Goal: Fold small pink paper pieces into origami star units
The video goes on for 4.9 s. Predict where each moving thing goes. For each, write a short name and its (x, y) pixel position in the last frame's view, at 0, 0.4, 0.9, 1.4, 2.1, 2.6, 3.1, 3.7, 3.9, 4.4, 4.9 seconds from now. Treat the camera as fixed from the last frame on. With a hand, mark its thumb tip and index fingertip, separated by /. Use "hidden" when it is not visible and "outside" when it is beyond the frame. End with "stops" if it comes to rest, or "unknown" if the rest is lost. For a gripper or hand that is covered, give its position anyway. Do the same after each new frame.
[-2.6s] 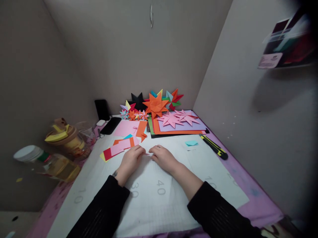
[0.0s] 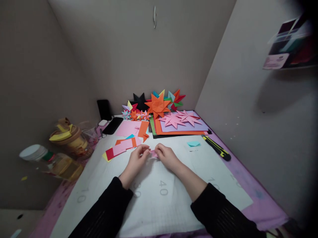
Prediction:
left hand: (149, 151)/(150, 149) (150, 154)/(150, 151) (149, 152)/(151, 151) (152, 153)/(152, 150) (147, 148)/(146, 146) (147, 150)/(146, 148) (148, 152)/(150, 150) (151, 153)/(152, 152) (151, 152)/(153, 152) (152, 153)/(153, 153) (153, 154)/(154, 155)
right hand: (157, 150)/(156, 153) (157, 151)/(154, 151) (157, 151)/(155, 144) (157, 150)/(154, 150) (154, 150)/(157, 149) (155, 149)/(156, 148) (153, 151)/(153, 150) (155, 151)/(153, 154) stops

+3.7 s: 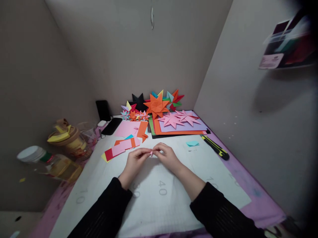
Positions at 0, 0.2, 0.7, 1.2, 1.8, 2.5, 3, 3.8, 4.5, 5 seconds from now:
right hand: (154, 151)/(152, 154) (154, 151)/(152, 154) (154, 152)/(152, 154) (154, 153)/(153, 156) (155, 151)/(153, 151) (154, 152)/(153, 152) (154, 153)/(155, 148) (158, 146)/(163, 144) (154, 151)/(157, 148) (158, 149)/(157, 145)

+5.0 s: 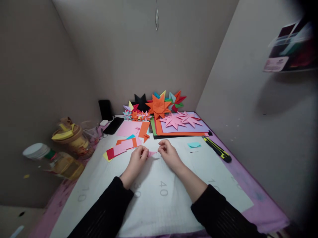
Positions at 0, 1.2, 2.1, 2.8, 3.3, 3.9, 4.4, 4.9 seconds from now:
small pink folded paper unit: (152, 153) (151, 156) (152, 153) (153, 150) (152, 152) (153, 154) (154, 150) (157, 145)
left hand: (148, 150)/(148, 155) (151, 153)/(151, 157) (150, 153)/(150, 159) (152, 154)/(151, 159) (152, 153)/(151, 157) (152, 155)/(152, 159) (152, 153)/(151, 158) (149, 158)/(149, 160)
right hand: (159, 149)/(158, 145) (154, 156)/(153, 158) (152, 153)/(154, 157) (155, 149)/(157, 154) (154, 151)/(155, 156) (156, 149)/(157, 151) (155, 149)/(158, 153) (160, 142)/(161, 146)

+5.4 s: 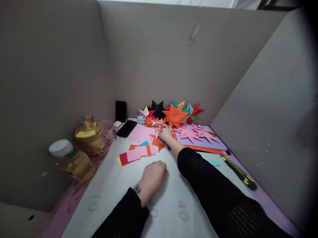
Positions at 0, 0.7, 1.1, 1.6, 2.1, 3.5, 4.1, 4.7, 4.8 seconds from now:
small pink paper square: (142, 151) (142, 150) (147, 149) (146, 145) (150, 144) (172, 164) stops
left hand: (164, 171)/(164, 172) (142, 153)/(138, 149) (144, 152)/(142, 148) (147, 150)/(143, 141) (150, 147)/(149, 151) (172, 164)/(174, 164) (171, 167)/(172, 169) stops
right hand: (161, 133)/(160, 134) (170, 175)/(165, 175) (171, 175)/(168, 178) (169, 177)/(166, 179) (172, 173)/(168, 172) (178, 165)/(178, 166) stops

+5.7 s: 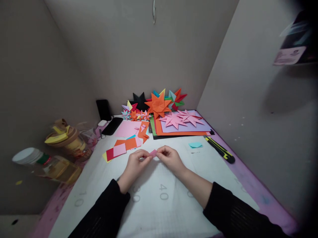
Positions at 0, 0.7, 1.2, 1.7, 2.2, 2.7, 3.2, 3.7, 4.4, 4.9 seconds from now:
left hand: (152, 156)/(151, 159) (152, 156)/(152, 158) (151, 158)/(151, 160) (151, 158)/(151, 161) (151, 158)/(150, 161) (150, 158)/(150, 161) (151, 158)/(150, 161) (151, 155)/(152, 154) (150, 153)/(146, 157) (149, 153)/(143, 156)

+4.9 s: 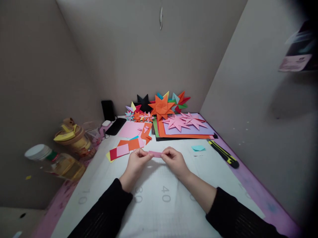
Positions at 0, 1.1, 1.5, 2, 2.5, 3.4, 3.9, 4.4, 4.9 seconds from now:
left hand: (152, 155)/(146, 157) (152, 159)/(153, 158) (154, 155)/(151, 152) (156, 157)/(150, 155) (152, 157)/(148, 154) (154, 162)/(152, 157) (150, 159)/(149, 156) (153, 164)/(159, 165) (152, 165)/(160, 167)
right hand: (162, 155)/(163, 158) (162, 155)/(161, 157) (155, 156)/(156, 157) (163, 149)/(165, 154) (164, 151)/(164, 152) (166, 155)/(160, 153) (161, 159)/(156, 162) (161, 160)/(158, 163) (161, 158)/(160, 160)

